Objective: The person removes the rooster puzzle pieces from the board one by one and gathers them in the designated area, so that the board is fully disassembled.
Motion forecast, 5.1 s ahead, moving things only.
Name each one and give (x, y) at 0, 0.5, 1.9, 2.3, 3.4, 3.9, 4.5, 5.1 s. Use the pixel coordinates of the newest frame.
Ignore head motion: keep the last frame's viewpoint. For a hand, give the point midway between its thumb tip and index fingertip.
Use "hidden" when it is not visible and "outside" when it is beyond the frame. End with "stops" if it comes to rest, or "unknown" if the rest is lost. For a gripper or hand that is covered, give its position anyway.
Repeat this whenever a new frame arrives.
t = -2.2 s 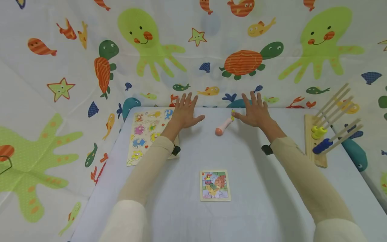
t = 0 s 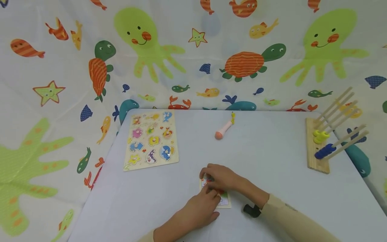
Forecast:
puzzle piece with rooster head: (205, 182) (205, 183) (208, 179) (234, 177) (236, 178) (237, 179) (236, 179) hidden
left hand: (214, 210) (214, 210) (214, 211) (213, 211) (213, 211) (210, 206) (209, 202) (212, 199)
right hand: (200, 184) (201, 183) (206, 177) (230, 174) (234, 176) (234, 177) (234, 177) (213, 177)

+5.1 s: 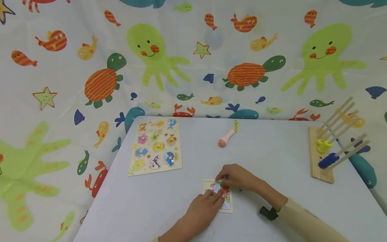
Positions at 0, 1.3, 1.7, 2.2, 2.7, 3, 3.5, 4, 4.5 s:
light blue sky puzzle piece: (217, 185) (217, 186) (217, 187) (218, 185) (219, 181) (240, 179) (251, 184) stops
right hand: (216, 183) (213, 185) (214, 184) (216, 183) (219, 179) (238, 177) (248, 182) stops

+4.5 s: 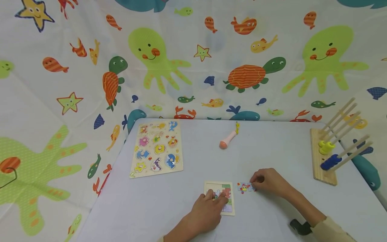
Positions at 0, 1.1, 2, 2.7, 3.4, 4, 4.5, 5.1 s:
green and red puzzle piece: (227, 188) (227, 188) (227, 188) (226, 188) (226, 187) (226, 187) (233, 181) (262, 186)
right hand: (250, 185) (240, 181) (221, 189) (222, 190) (223, 187) (225, 187) (232, 179) (263, 183)

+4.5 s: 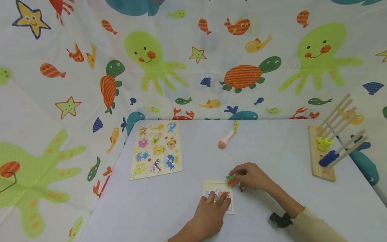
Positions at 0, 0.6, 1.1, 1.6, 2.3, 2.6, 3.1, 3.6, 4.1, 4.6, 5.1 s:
green and red puzzle piece: (231, 180) (260, 184) stops
right hand: (231, 179) (261, 181) (262, 184) (262, 184) (263, 184) (264, 184) (263, 184) (251, 178) (216, 188) (210, 195) (210, 194)

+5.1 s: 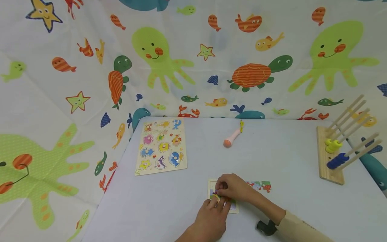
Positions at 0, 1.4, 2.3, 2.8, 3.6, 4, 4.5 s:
blue and yellow puzzle piece: (215, 194) (246, 192) (247, 195) (246, 195) hidden hidden hidden
right hand: (215, 193) (246, 191) (248, 195) (248, 196) (228, 191) (222, 194) (222, 194)

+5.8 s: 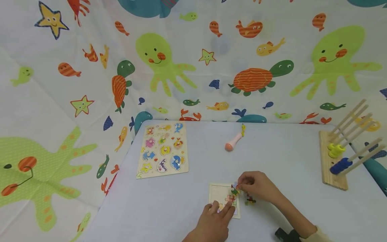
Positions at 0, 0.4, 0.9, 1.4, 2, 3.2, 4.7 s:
puzzle piece with rooster tail: (235, 191) (258, 199) (261, 202) (259, 201) (258, 201) hidden hidden
right hand: (236, 188) (258, 196) (261, 202) (261, 202) (260, 202) (232, 201) (232, 200)

